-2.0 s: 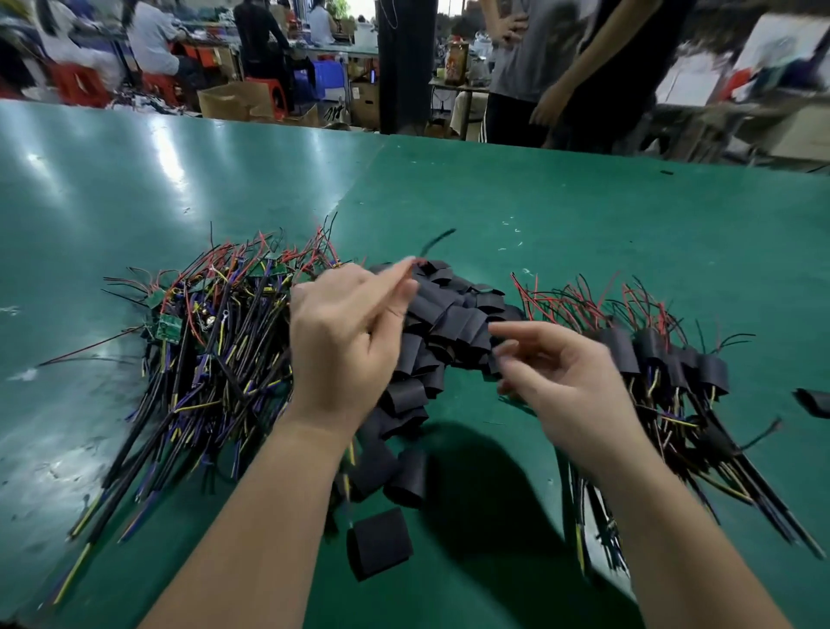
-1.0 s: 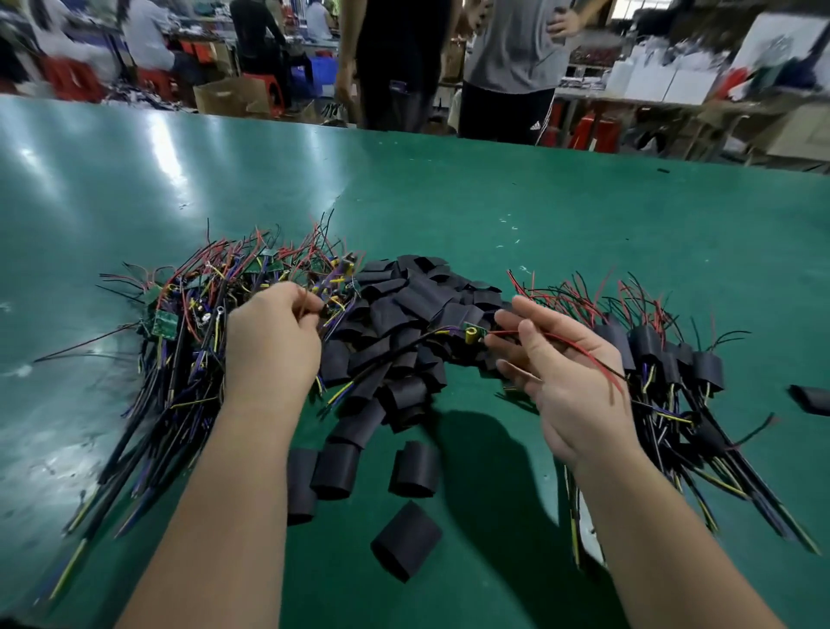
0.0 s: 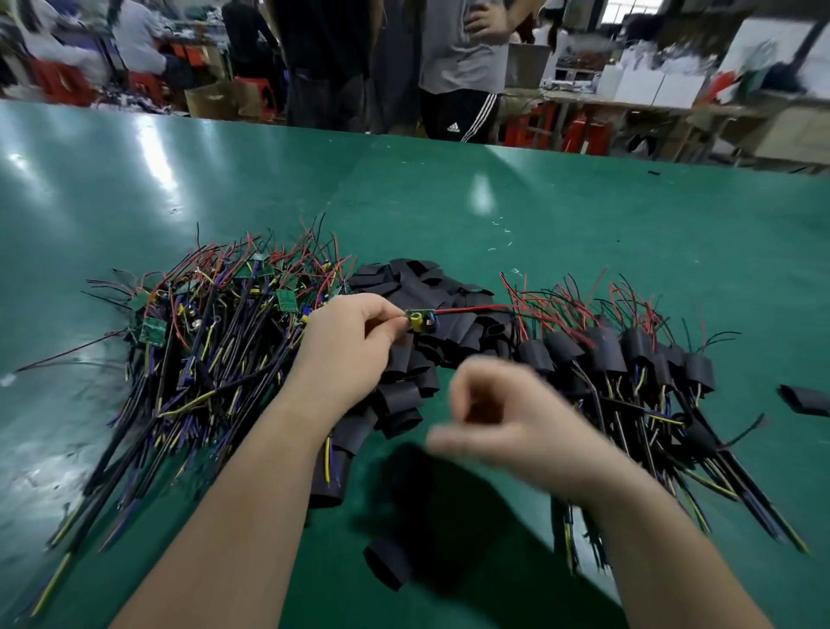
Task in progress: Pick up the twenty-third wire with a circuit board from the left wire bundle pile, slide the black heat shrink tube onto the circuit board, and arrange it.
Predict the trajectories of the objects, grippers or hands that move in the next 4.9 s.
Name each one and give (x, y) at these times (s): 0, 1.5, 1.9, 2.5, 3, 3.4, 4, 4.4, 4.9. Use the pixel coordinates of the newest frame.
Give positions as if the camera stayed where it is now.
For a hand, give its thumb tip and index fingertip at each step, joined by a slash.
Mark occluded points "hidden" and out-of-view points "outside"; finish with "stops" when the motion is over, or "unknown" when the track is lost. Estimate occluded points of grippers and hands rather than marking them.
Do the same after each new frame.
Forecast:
wire with small circuit board: (420, 320) (415, 333) (455, 351) (469, 352) (483, 359) (484, 350) (483, 353) (483, 356) (481, 365)
black heat shrink tube: (394, 555) (601, 288) (532, 319) (490, 349) (494, 358) (499, 350) (502, 350) (493, 354) (491, 360)
left hand: (401, 318)/(411, 326) (401, 336)/(406, 358) (435, 353)/(438, 370) (456, 352)/(454, 376) (465, 361)/(465, 353) (458, 351)/(463, 352) (463, 356)/(465, 361) (467, 366)/(466, 369) (463, 373)/(462, 378)
right hand: (425, 443)/(452, 418) (628, 285)/(588, 281) (539, 322)/(546, 308) (504, 336)/(503, 337) (501, 338)/(517, 339) (516, 330)/(511, 334) (510, 352)/(514, 331) (519, 347)/(516, 333) (507, 342)/(510, 331)

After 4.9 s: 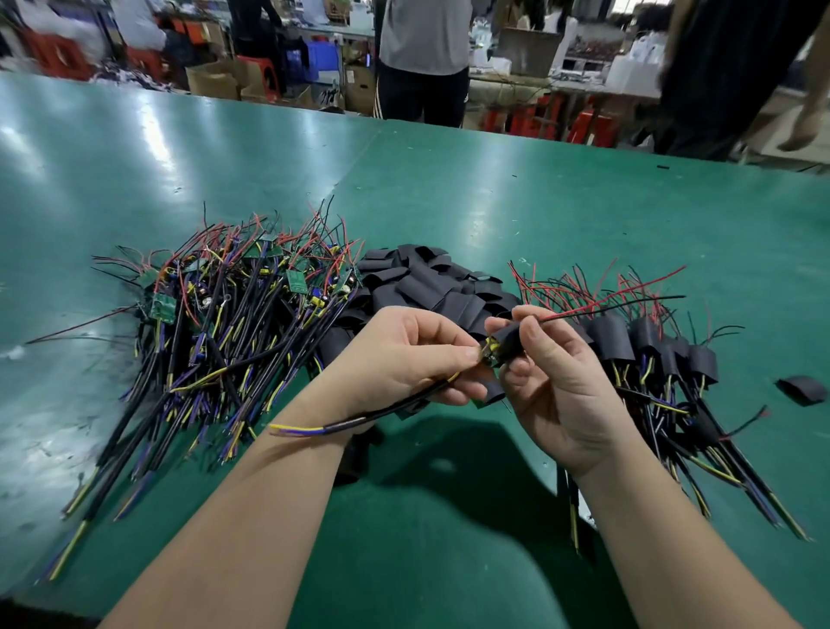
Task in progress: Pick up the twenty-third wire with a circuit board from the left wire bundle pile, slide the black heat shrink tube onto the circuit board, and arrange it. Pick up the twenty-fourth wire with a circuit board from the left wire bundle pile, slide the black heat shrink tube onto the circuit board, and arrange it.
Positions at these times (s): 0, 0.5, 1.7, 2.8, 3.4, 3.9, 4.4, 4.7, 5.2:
wire with small circuit board: (495, 348) (487, 347) (498, 338) (501, 338) (495, 335) (499, 333) (662, 298) (659, 312) (654, 335)
black heat shrink tube: (510, 341) (498, 347) (510, 334) (508, 336) (501, 334) (506, 332) (663, 294) (660, 309) (654, 333)
left hand: (477, 356)/(476, 361) (478, 361)/(466, 329) (477, 355)/(486, 322) (471, 337)/(474, 319) (471, 336)/(458, 317) (463, 337)/(468, 326) (379, 297)/(384, 305) (342, 305)/(339, 278) (332, 303)/(329, 274)
right hand: (525, 325)/(526, 315) (506, 335)/(498, 317) (533, 311)/(498, 303) (499, 343)/(501, 320) (521, 320)/(489, 305) (505, 330)/(500, 307) (652, 292)/(692, 287) (592, 341)/(582, 324) (568, 403)/(558, 396)

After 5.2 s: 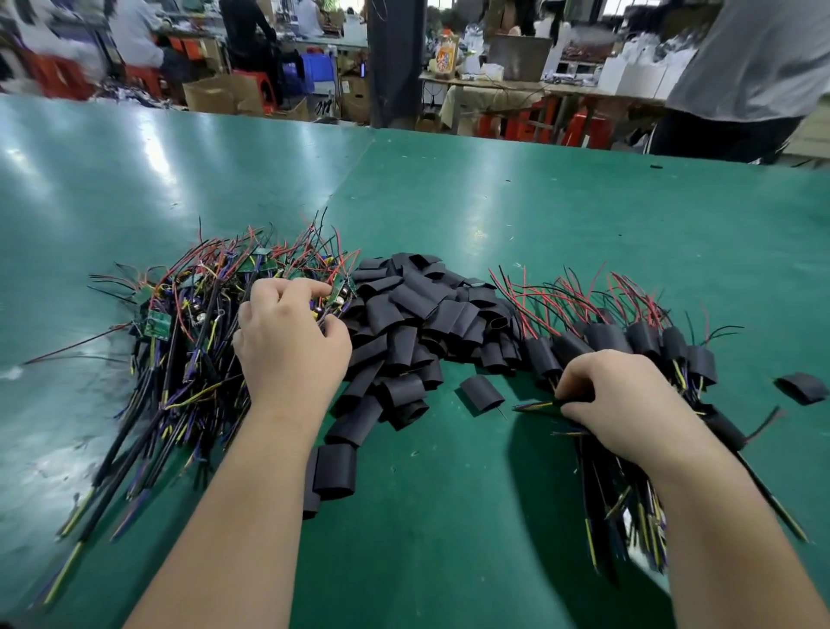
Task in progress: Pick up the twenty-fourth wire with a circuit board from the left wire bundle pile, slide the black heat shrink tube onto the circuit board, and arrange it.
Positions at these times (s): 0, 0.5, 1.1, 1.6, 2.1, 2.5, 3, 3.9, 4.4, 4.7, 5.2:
wire with small circuit board: hidden (314, 322) (298, 296) (296, 287) (445, 300) (476, 325) (457, 324) (397, 290) stops
black heat shrink tube: (480, 394) (480, 394) (480, 394) (480, 394) (480, 394) (480, 394) (480, 394) (566, 314) (490, 404) (460, 424) (465, 410)
left hand: (324, 315)/(321, 286) (324, 329)/(311, 332) (297, 307)/(257, 248) (304, 280)/(290, 263) (395, 290)/(381, 240) (449, 338)/(457, 327) (430, 332)/(441, 331) (376, 303)/(391, 296) stops
right hand: (563, 408)/(553, 401) (600, 379)/(575, 391) (564, 352)/(542, 351) (560, 353)/(538, 352) (466, 369)/(446, 339) (491, 339)/(481, 314) (479, 356)/(471, 326) (559, 313)/(550, 290) (475, 404)/(475, 395) (444, 424)/(435, 422) (451, 410)/(431, 394)

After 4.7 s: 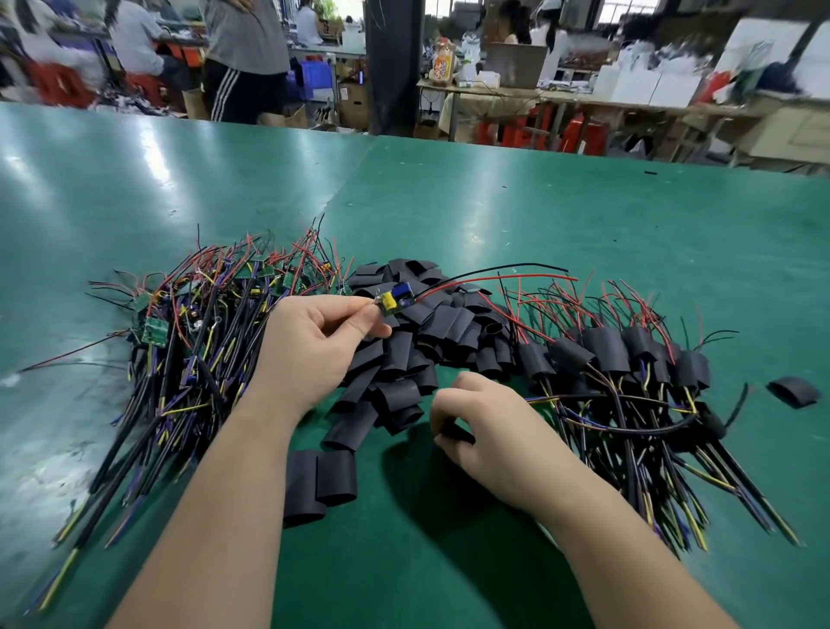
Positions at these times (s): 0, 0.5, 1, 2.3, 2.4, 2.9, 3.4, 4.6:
wire with small circuit board: (394, 298) (395, 298) (395, 296) (390, 297) (389, 295) (401, 301) (404, 302) (457, 354)
black heat shrink tube: (455, 429) (460, 415) (469, 397) (603, 298) (601, 294) (601, 300) (601, 296) (495, 346)
left hand: (375, 305)/(388, 309) (373, 307)/(386, 306) (372, 304)/(387, 304) (369, 301)/(383, 300) (368, 301)/(383, 301) (380, 307)/(392, 302) (380, 308)/(395, 307) (437, 367)/(444, 377)
right hand: (440, 430)/(430, 427) (447, 415)/(427, 400) (449, 400)/(446, 399) (622, 298)/(604, 285) (625, 299)/(598, 282) (596, 307)/(609, 296) (602, 304)/(604, 288) (489, 375)/(494, 324)

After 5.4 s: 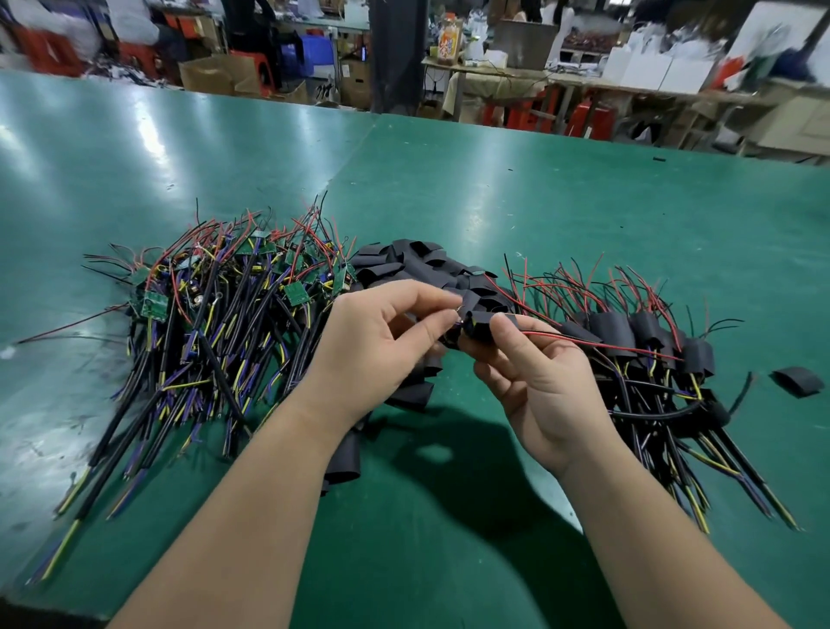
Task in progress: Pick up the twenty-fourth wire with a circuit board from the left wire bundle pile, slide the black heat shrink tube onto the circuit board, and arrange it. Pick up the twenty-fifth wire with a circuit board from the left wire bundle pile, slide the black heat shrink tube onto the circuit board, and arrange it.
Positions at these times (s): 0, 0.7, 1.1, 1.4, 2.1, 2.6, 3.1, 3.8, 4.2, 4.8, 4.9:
wire with small circuit board: (472, 324) (480, 321) (483, 324) (483, 333) (483, 330) (639, 327) (644, 328) (653, 329) stops
black heat shrink tube: (482, 326) (492, 322) (494, 325) (488, 333) (489, 328) (641, 325) (645, 326) (653, 327) stops
wire with small circuit board: hidden hidden hidden hidden hidden hidden (264, 280) (459, 283) (492, 307) (475, 325) (470, 323)
left hand: (452, 315)/(462, 299) (451, 309)/(460, 281) (450, 317)/(460, 309) (428, 329)/(461, 333) (469, 346)/(454, 323) (303, 317)/(273, 301) (272, 300)/(271, 277) (399, 271)/(408, 279) (434, 312)/(451, 285) (443, 328)/(454, 315) (439, 327)/(451, 322)
right hand: (492, 325)/(491, 321) (504, 318)/(497, 319) (504, 321)/(494, 321) (496, 325)/(485, 332) (484, 339)/(485, 316) (637, 329)/(641, 315) (640, 313)/(627, 284) (461, 353)/(448, 325) (497, 328)/(497, 295) (476, 343)/(473, 304) (472, 341)/(475, 296)

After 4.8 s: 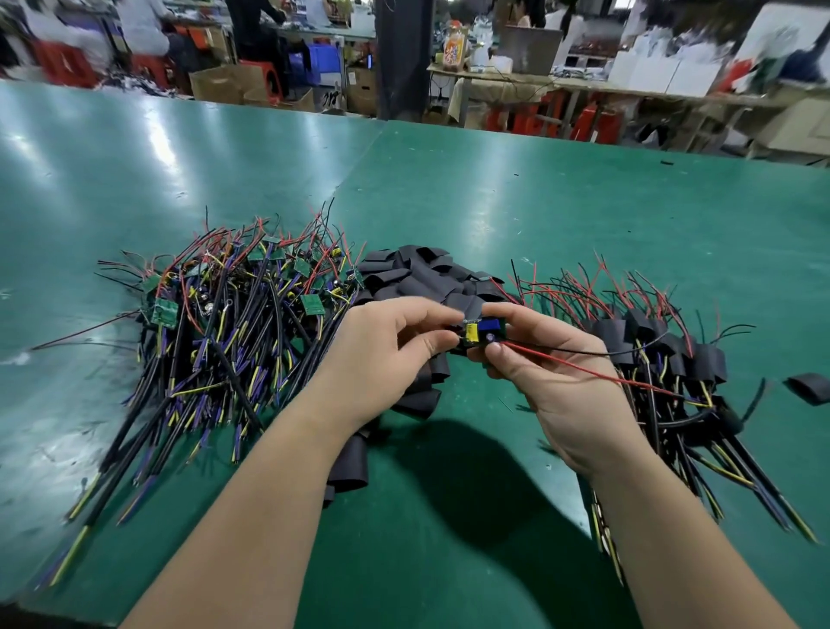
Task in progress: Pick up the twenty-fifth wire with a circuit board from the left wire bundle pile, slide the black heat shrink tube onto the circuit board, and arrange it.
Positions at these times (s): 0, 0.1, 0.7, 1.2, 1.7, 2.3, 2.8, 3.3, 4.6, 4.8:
wire with small circuit board: (482, 331) (477, 329) (431, 287) (419, 282) (404, 269) (415, 282) (408, 280) (400, 275) (425, 292) (458, 318)
black heat shrink tube: hidden hidden hidden hidden hidden (568, 303) (616, 279) (603, 282) (598, 281) (609, 282)
black heat shrink tube: (418, 402) (418, 402) (417, 404) (453, 430) (495, 460) stops
left hand: (450, 334)/(461, 321) (446, 333)/(458, 328) (408, 296)/(420, 301) (397, 296)/(410, 300) (382, 281)/(398, 285) (389, 295)/(412, 303) (387, 291)/(409, 301) (384, 287)/(401, 300) (403, 305)/(420, 317) (433, 334)/(448, 339)
right hand: (483, 349)/(481, 310) (479, 347)/(482, 302) (405, 413)/(421, 399) (454, 376)/(436, 351) (466, 403)/(443, 371) (579, 296)/(570, 293) (641, 274)/(605, 251) (628, 286)/(587, 254) (612, 284)/(592, 256) (622, 284)/(602, 274)

